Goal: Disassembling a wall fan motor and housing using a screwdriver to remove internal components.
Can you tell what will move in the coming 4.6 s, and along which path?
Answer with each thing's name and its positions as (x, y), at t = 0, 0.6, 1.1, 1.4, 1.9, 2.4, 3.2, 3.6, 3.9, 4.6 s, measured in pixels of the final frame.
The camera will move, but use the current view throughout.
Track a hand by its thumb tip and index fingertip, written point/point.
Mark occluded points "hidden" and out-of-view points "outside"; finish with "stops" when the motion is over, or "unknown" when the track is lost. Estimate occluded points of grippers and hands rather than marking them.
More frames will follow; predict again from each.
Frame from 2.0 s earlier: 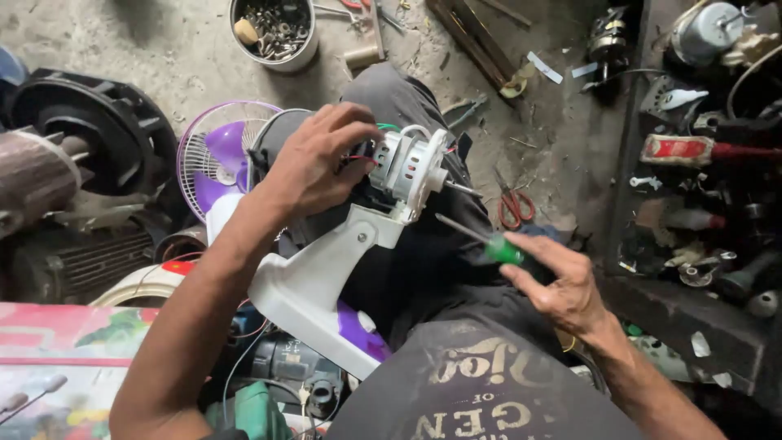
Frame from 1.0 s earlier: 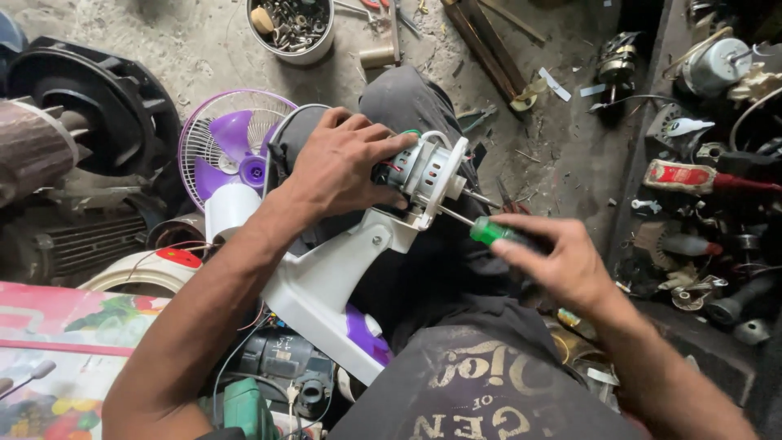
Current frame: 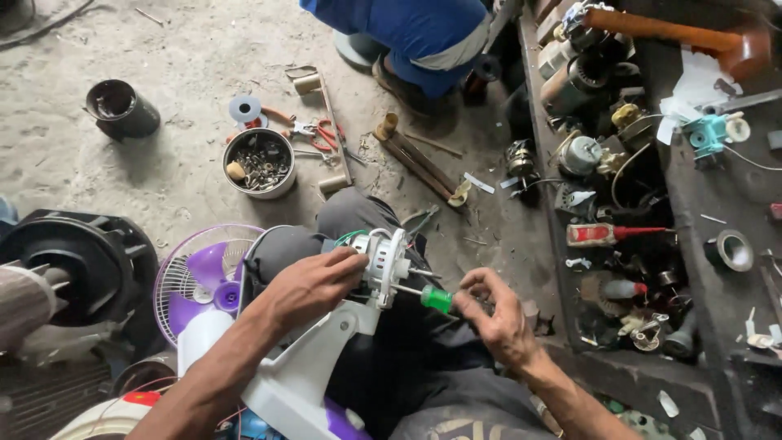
left hand: (345, 279)/(358, 272) (343, 278)/(359, 266) (340, 272)/(349, 273) (336, 266)/(351, 267) (346, 272)/(355, 272) (347, 264)/(353, 266) (349, 266)/(349, 267) (348, 267)/(353, 269) (345, 264)/(351, 265) (341, 266)/(349, 268)
right hand: (459, 302)/(462, 290) (470, 288)/(454, 292) (454, 303)/(451, 286) (455, 304)/(453, 285) (452, 294)/(448, 285) (439, 315)/(448, 283) (454, 296)/(451, 284) (447, 296)/(444, 287) (440, 304)/(450, 281) (426, 312)/(437, 286)

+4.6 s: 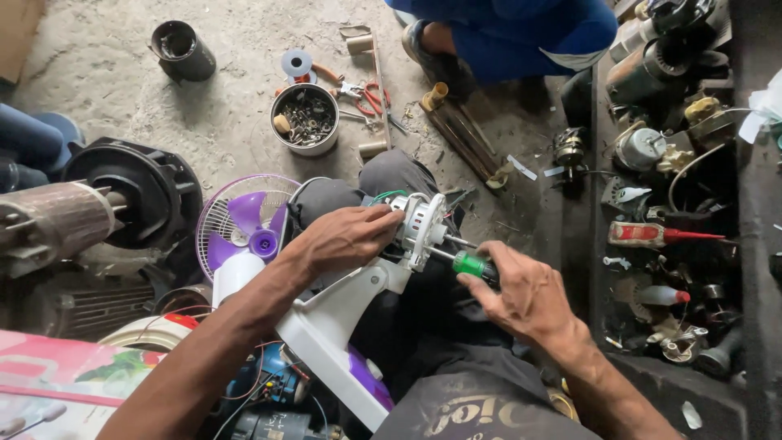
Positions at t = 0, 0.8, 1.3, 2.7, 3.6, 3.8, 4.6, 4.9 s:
green and black handled screwdriver: (469, 264) (473, 257) (469, 258) (496, 301) (453, 333) stops
left hand: (388, 220)/(394, 224) (391, 215)/(391, 222) (390, 218)/(391, 223) (393, 220)/(389, 223) (386, 248)/(394, 238) (384, 246)/(394, 236) (386, 242)/(390, 238) (389, 240)/(393, 231)
right hand: (465, 277)/(480, 255) (466, 272)/(489, 250) (456, 269)/(481, 252) (492, 313)/(499, 296) (397, 241)/(406, 231) (390, 240)/(400, 230) (406, 226)/(411, 222) (413, 225)/(412, 228)

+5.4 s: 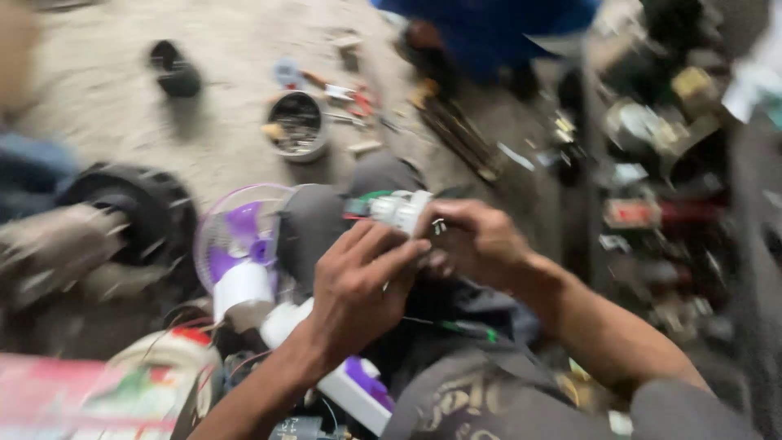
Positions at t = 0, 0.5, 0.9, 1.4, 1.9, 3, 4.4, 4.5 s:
white and purple wall fan body with motor: (336, 320) (363, 298) (351, 298) (350, 295) (254, 189) (341, 193) (354, 198) (355, 197)
green and black handled screwdriver: (455, 326) (455, 326) (455, 326) (434, 338) (457, 329) (450, 227) (449, 264) (445, 264)
left hand: (415, 253)/(430, 248) (429, 229)/(385, 188) (422, 240)/(363, 229) (409, 230)/(360, 201) (169, 139)/(163, 139) (394, 295)/(353, 249) (318, 228)/(318, 236) (311, 222)/(313, 232)
right hand: (431, 219)/(412, 232) (554, 286)/(544, 281) (580, 282)/(593, 268) (442, 362)/(442, 345) (484, 340)/(466, 328) (430, 251)/(441, 219) (450, 279)/(446, 254) (446, 278)/(442, 255)

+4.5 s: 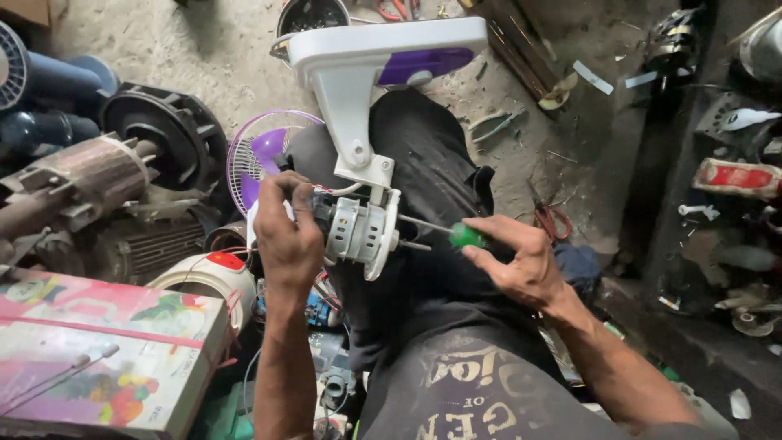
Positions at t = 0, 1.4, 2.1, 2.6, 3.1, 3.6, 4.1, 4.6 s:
white and purple wall fan body with motor: (358, 152) (352, 154) (340, 151) (349, 149) stops
green and black handled screwdriver: (463, 236) (434, 234) (426, 225) (432, 223) (432, 219) (433, 220) (439, 219) (439, 216)
left hand: (302, 184)/(308, 192) (342, 204)/(350, 206) (323, 205)/(336, 204) (342, 196)/(347, 194) (348, 196)/(350, 198) (355, 182)/(350, 192) (352, 199)/(357, 199) (356, 208)/(362, 195)
right hand: (463, 250)/(462, 222) (449, 218)/(435, 233) (431, 235)/(436, 202) (430, 229)/(436, 202) (432, 221)/(440, 213) (431, 224)/(435, 207) (431, 227)/(442, 211) (432, 225)/(441, 214)

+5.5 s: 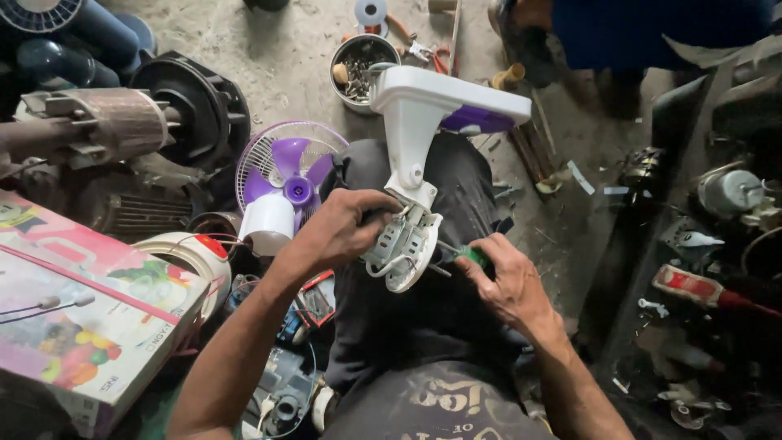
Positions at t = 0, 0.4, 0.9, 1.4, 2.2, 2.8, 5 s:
green and black handled screwdriver: (472, 258) (469, 260) (468, 260) (472, 268) (481, 339) stops
left hand: (382, 222)/(400, 215) (392, 231)/(404, 226) (388, 217)/(392, 215) (389, 225)/(389, 219) (398, 231)/(403, 224) (406, 244)/(410, 238) (260, 193)/(280, 211)
right hand: (458, 260)/(468, 251) (455, 262)/(465, 256) (449, 272)/(469, 250) (456, 287)/(476, 270) (429, 244)/(432, 241) (442, 249)/(442, 241) (627, 219)/(651, 214)

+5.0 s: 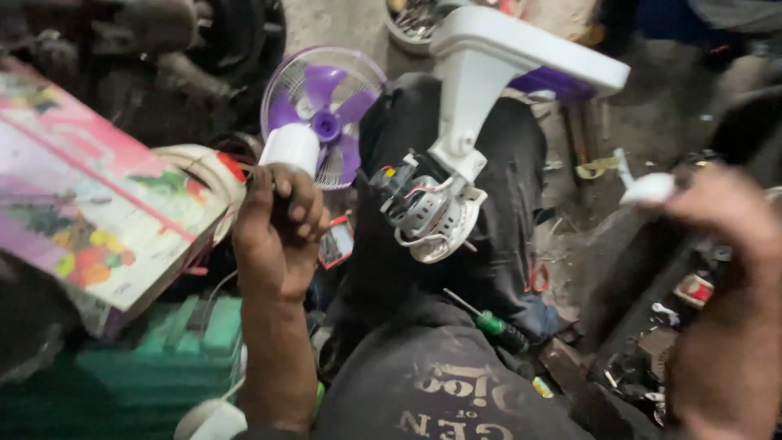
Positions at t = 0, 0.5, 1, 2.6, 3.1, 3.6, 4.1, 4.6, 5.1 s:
white and purple wall fan body with motor: (462, 142) (462, 142) (462, 142) hidden hidden (451, 162) stops
small white scrap: (649, 189) (638, 157) (607, 65) hidden hidden hidden hidden hidden hidden
left hand: (262, 180)/(283, 199) (234, 229)/(258, 245) (321, 260)/(332, 258) unknown

